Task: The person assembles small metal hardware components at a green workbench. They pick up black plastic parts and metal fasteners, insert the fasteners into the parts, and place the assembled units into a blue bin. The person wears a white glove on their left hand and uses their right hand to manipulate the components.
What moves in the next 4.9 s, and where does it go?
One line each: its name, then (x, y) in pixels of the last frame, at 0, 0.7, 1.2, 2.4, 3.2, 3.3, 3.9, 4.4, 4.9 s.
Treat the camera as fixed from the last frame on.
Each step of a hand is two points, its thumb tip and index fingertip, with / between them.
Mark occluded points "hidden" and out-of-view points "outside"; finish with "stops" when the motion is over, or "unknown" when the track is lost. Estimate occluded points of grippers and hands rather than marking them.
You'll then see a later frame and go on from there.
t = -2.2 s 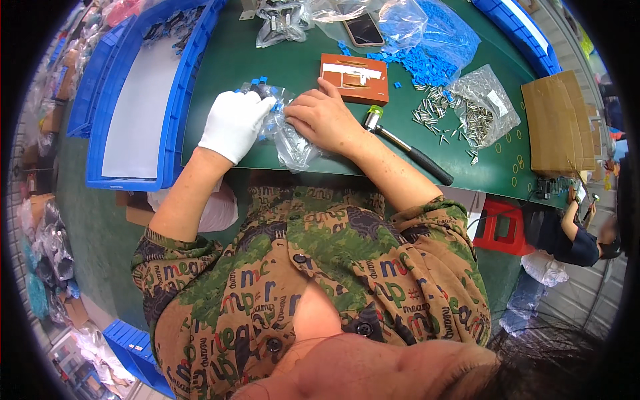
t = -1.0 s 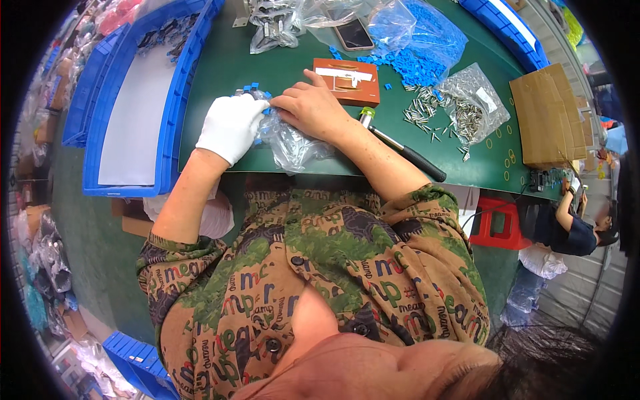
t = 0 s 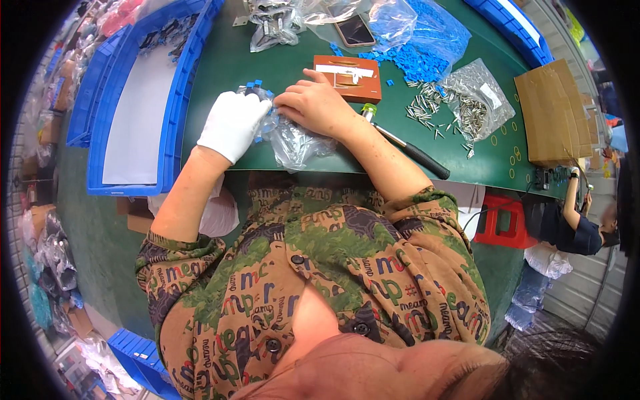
black bracket with blue corner clips: (256, 96) (250, 97) (244, 110) (251, 112) (254, 110) (253, 110) (254, 108) (254, 107) (259, 105)
left hand: (258, 115)/(264, 108) (260, 120)/(267, 107) (224, 99)/(222, 89) (245, 146)/(239, 143) (242, 144)/(239, 136) (243, 143)/(240, 133) (255, 136)/(241, 126) (252, 135)/(240, 126) (245, 117)/(243, 108)

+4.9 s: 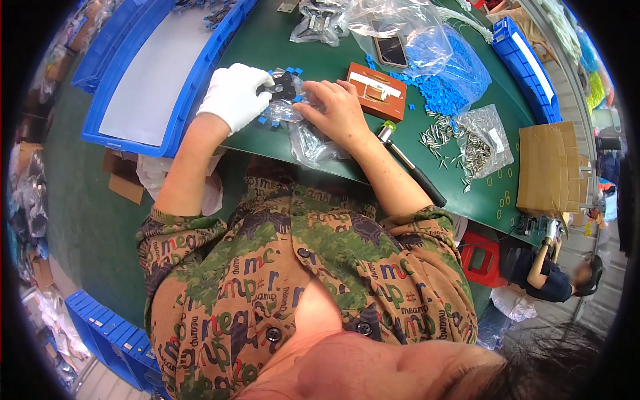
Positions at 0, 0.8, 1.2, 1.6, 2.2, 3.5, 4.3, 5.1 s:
black bracket with blue corner clips: (281, 86) (275, 85) (264, 84) (265, 85) (256, 89) (235, 127) (243, 131) (241, 125)
left hand: (265, 93)/(266, 84) (269, 82)/(264, 77) (259, 81)/(247, 74) (258, 81)/(249, 74) (252, 73)/(251, 81) (222, 95)/(235, 107) (231, 98)/(248, 100) (228, 91)/(241, 104)
right hand: (300, 106)/(307, 95) (298, 117)/(296, 109) (299, 115)/(296, 109) (302, 113)/(299, 106) (293, 117)/(288, 101) (294, 117)/(291, 94) (305, 102)/(304, 92) (286, 124)/(281, 102)

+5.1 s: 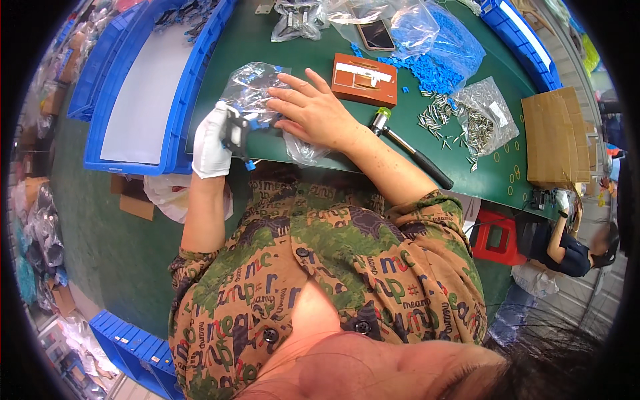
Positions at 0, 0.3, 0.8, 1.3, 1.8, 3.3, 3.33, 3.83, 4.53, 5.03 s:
black bracket with blue corner clips: (236, 133) (259, 135) (229, 115) (257, 91) (258, 90) (262, 96) (262, 96) (261, 96) stops
left hand: (217, 103)/(232, 113) (239, 107)/(253, 114) (212, 89)/(224, 95) (256, 65)/(254, 70) (252, 69)/(257, 67) (263, 74)/(253, 81) (262, 75)/(253, 81) (275, 75)/(258, 86) (273, 86)/(259, 86) (276, 88)/(264, 86)
right hand: (279, 126)/(270, 105) (280, 123)/(273, 102) (286, 123)/(275, 111) (290, 127)/(280, 117) (304, 95)/(305, 90) (297, 105)/(295, 101) (296, 106)/(295, 101) (295, 107)/(295, 101) (295, 111)/(292, 106) (294, 112)/(293, 106)

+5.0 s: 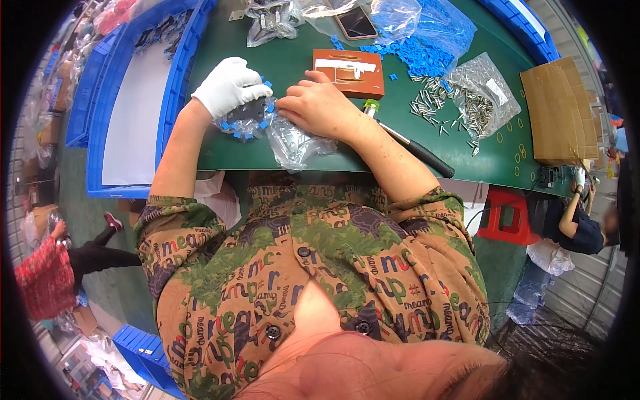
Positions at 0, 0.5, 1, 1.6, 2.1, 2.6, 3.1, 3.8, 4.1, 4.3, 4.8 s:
black bracket with blue corner clips: (247, 107) (243, 107) (238, 103) stops
left hand: (264, 93)/(252, 93) (255, 94)/(241, 92) (254, 82)/(237, 90) (247, 91)/(237, 91) (240, 86)/(254, 83) (253, 78)/(229, 88) (240, 78)/(234, 74) (229, 101)/(233, 91) (231, 99)/(236, 88) (231, 99)/(236, 90) (226, 101)/(231, 91)

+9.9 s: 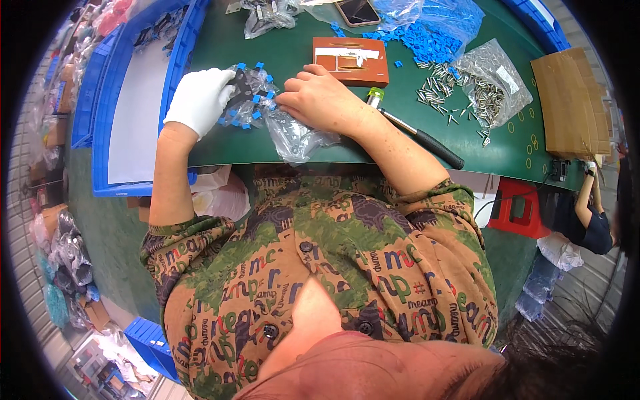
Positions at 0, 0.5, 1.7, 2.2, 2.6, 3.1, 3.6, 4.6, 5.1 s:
right hand: (288, 109)/(287, 104) (286, 108)/(286, 104) (284, 98)/(282, 92) (259, 65)/(276, 60) (267, 72)/(271, 69) (269, 73)/(274, 69) stops

